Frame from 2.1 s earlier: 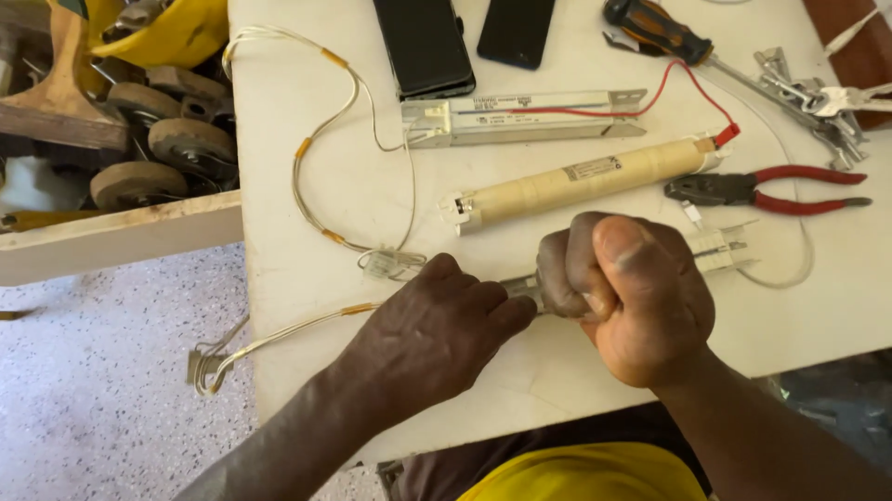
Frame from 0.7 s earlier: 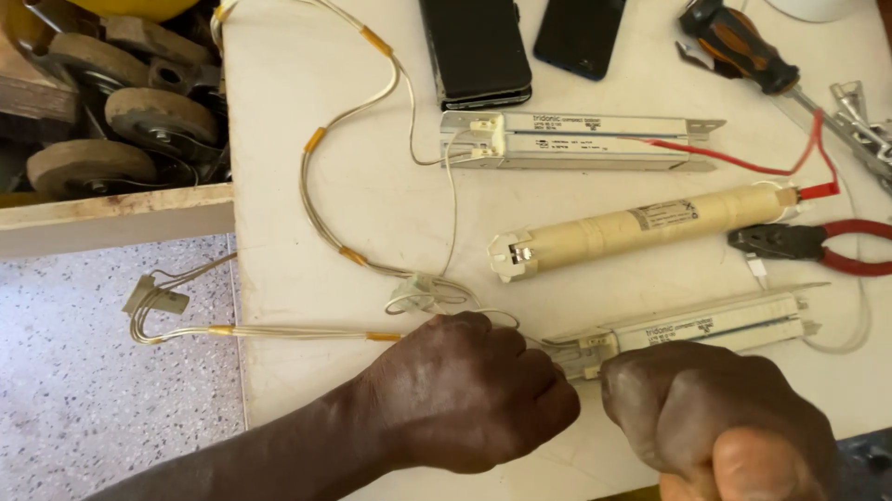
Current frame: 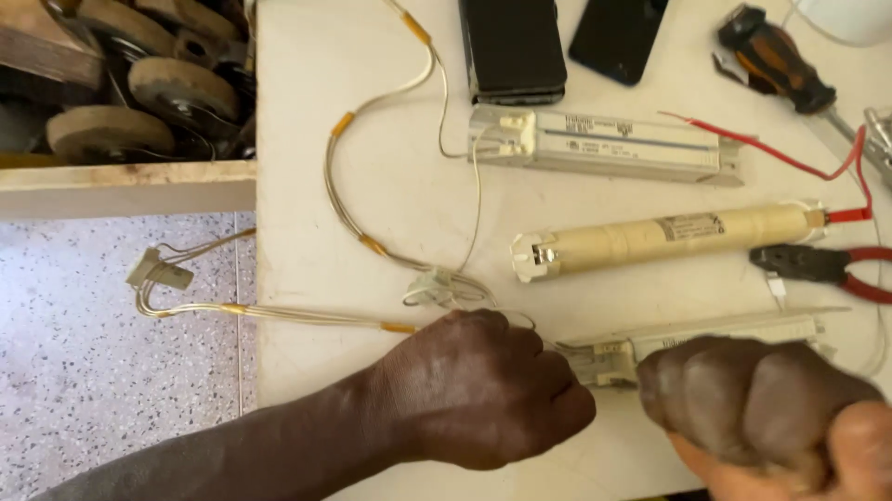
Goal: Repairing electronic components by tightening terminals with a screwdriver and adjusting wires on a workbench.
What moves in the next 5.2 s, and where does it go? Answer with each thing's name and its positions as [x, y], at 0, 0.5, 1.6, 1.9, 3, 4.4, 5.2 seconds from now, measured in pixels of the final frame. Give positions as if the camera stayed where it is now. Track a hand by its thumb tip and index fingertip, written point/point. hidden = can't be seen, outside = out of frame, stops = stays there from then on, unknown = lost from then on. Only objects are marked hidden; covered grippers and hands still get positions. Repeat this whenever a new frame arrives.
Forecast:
clear-handled tester screwdriver: hidden [740, 411] [669, 416] [671, 415] hidden [827, 447] [771, 398]
white rectangular lamp ballast: [683, 338] [702, 365] [634, 374] [631, 375] [622, 373] [620, 348] [620, 369]
left hand: [555, 382]/[537, 410] [546, 380]/[530, 407] [541, 378]/[532, 402] [536, 377]/[531, 401] [548, 383]/[534, 406] [553, 373]/[547, 388] [590, 402]/[558, 400]
right hand: [852, 450]/[809, 490] [838, 393]/[836, 450] outside/[827, 405] outside/[825, 401] [864, 414]/[793, 460] [866, 489]/[758, 446] [663, 391]/[656, 375]

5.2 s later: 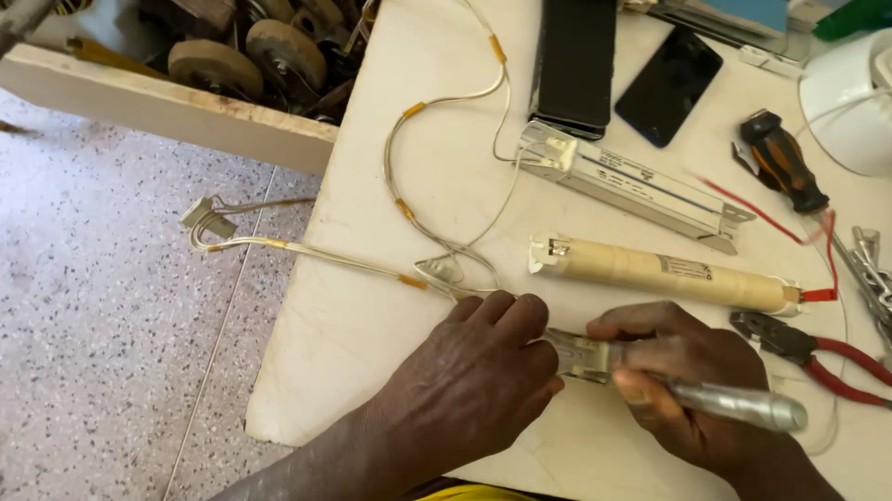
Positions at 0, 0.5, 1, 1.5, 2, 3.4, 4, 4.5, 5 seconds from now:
clear-handled tester screwdriver: [711, 399] [709, 418] [722, 401] [717, 398] [703, 421] [724, 314] [701, 305] [700, 322] [681, 331]
white wire harness with orange tape and connectors: [411, 281] [405, 290] [403, 292] [406, 295] [404, 291] [400, 293] [394, 290] [396, 284] [398, 280]
white rectangular lamp ballast: [591, 358] [584, 349] [587, 346] [587, 351] [575, 343] [632, 359] [614, 352] [610, 349] [600, 351]
left hand: [557, 383]/[530, 376] [530, 368]/[532, 376] [557, 369]/[520, 377] [536, 355]/[530, 368] [532, 358]/[529, 370] [555, 355]/[527, 351] [546, 345]/[538, 339] [527, 317]/[534, 316] [547, 323]/[535, 322]
right hand: [623, 377]/[620, 368] [617, 380]/[618, 372] [629, 369]/[627, 368] [623, 358]/[623, 375] [622, 404]/[622, 373] [665, 312]/[635, 313] [634, 300]/[622, 314] [626, 316]/[622, 321] [607, 323]/[607, 326]

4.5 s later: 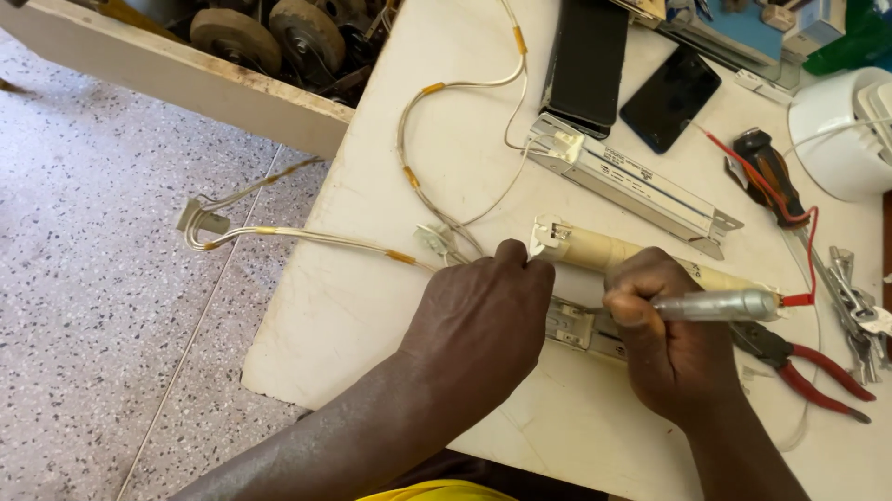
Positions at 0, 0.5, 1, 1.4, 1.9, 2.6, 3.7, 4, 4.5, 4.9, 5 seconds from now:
clear-handled tester screwdriver: [690, 306] [672, 313] [682, 321] [763, 320] [722, 299] [739, 295] [661, 282] [678, 317] [682, 303] [690, 314] [699, 297]
white wire harness with orange tape and connectors: [400, 257] [401, 255] [406, 252] [404, 248] [411, 252] [409, 250] [418, 253] [418, 253] [423, 257] [420, 257] [416, 254]
white rectangular lamp ballast: [602, 334] [592, 335] [609, 344] [627, 345] [632, 351] [643, 351] [630, 351] [624, 350] [617, 350] [654, 360] [651, 355]
left hand: [525, 299]/[531, 300] [543, 307]/[531, 306] [543, 304]/[530, 312] [546, 306]/[526, 310] [557, 307]/[551, 305] [554, 309]/[552, 304] [556, 311]/[550, 303] [558, 311]/[558, 301] stops
right hand: [621, 297]/[616, 305] [604, 302]/[601, 308] [622, 321]/[640, 299] [717, 324]/[691, 296] [680, 303]/[674, 287] [695, 296]/[686, 286] [602, 314]/[646, 231] [632, 337]/[653, 283] [606, 299]/[682, 260] [662, 333]/[674, 262] [673, 322]/[691, 239]

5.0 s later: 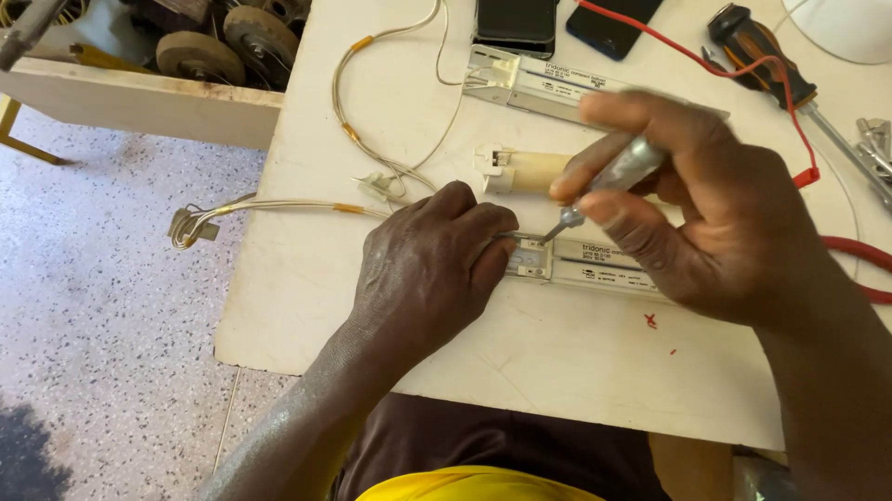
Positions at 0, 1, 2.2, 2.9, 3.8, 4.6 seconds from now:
clear-handled tester screwdriver: [613, 178] [603, 172] [576, 227] hidden hidden [611, 192]
white rectangular lamp ballast: [613, 269] [599, 268] [600, 273] [560, 272] [605, 277] [610, 276]
right hand: [593, 213]/[590, 116] [571, 175]/[590, 118] [570, 224]/[569, 202] [631, 180]/[583, 239] [610, 152]/[592, 199] [645, 155]/[575, 207]

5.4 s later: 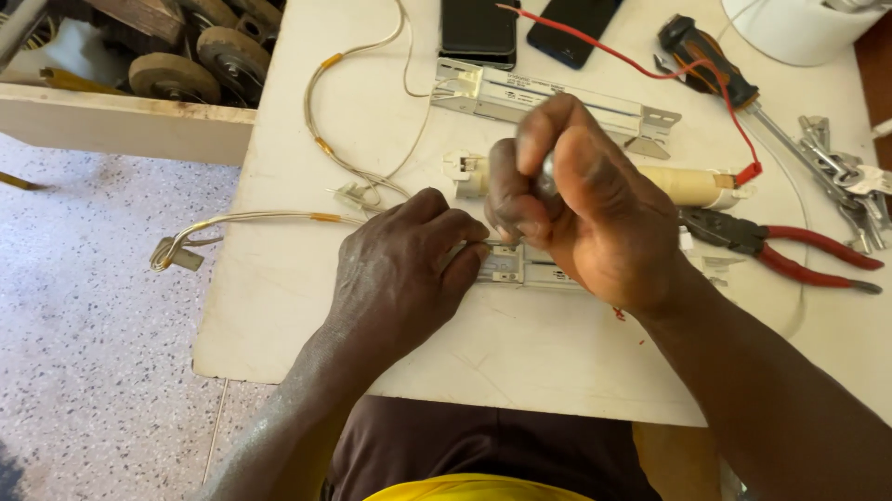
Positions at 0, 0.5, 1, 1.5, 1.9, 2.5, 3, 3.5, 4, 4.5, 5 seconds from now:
clear-handled tester screwdriver: [546, 181] [542, 183] [530, 212] [522, 205] [525, 212] [542, 185] [554, 202] [543, 197] [551, 188] [537, 219] [540, 205]
white rectangular lamp ballast: [557, 270] [563, 269] [566, 267] [570, 266] [573, 266] [580, 263] [593, 266] [590, 267] stops
right hand: [585, 146]/[526, 170] [565, 148]/[529, 168] [564, 157]/[530, 149] [536, 187]/[529, 134] [547, 200]/[532, 161] [551, 195]/[551, 140] [570, 187]/[582, 152] [585, 179]/[558, 152] [582, 166]/[557, 118] [553, 197]/[546, 152] [566, 190]/[547, 148]

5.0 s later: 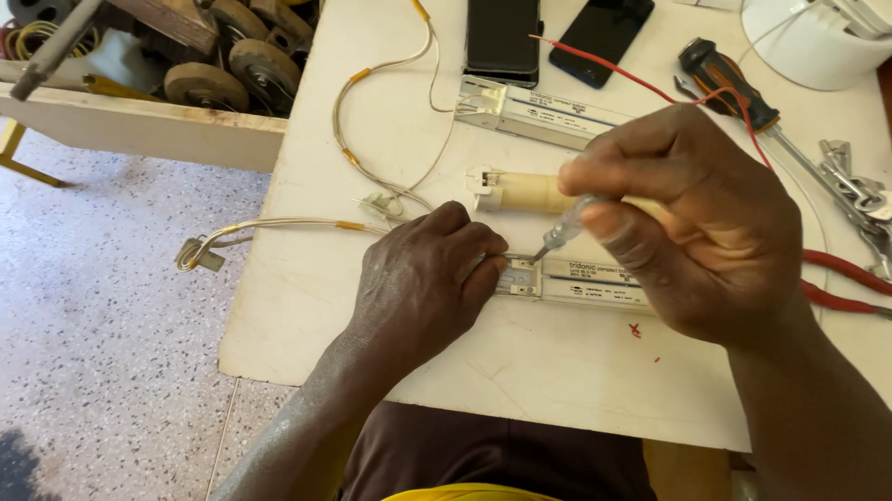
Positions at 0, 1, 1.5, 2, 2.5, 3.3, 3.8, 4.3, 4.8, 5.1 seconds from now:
clear-handled tester screwdriver: [569, 225] [566, 232] [576, 211] [567, 224] [593, 198] [603, 192] [591, 188] hidden hidden hidden
white rectangular lamp ballast: [605, 284] [604, 285] [608, 283] [602, 283] [614, 284] [611, 281] [609, 279] [528, 281] [540, 281] [530, 278]
right hand: [595, 212]/[577, 171] [585, 216]/[598, 182] [616, 209]/[593, 159] [582, 221]/[597, 176] [648, 191]/[627, 144] [640, 183]/[644, 124] [636, 176]/[616, 134] [579, 250]/[535, 215] [557, 250]/[546, 212] [562, 256]/[539, 232]

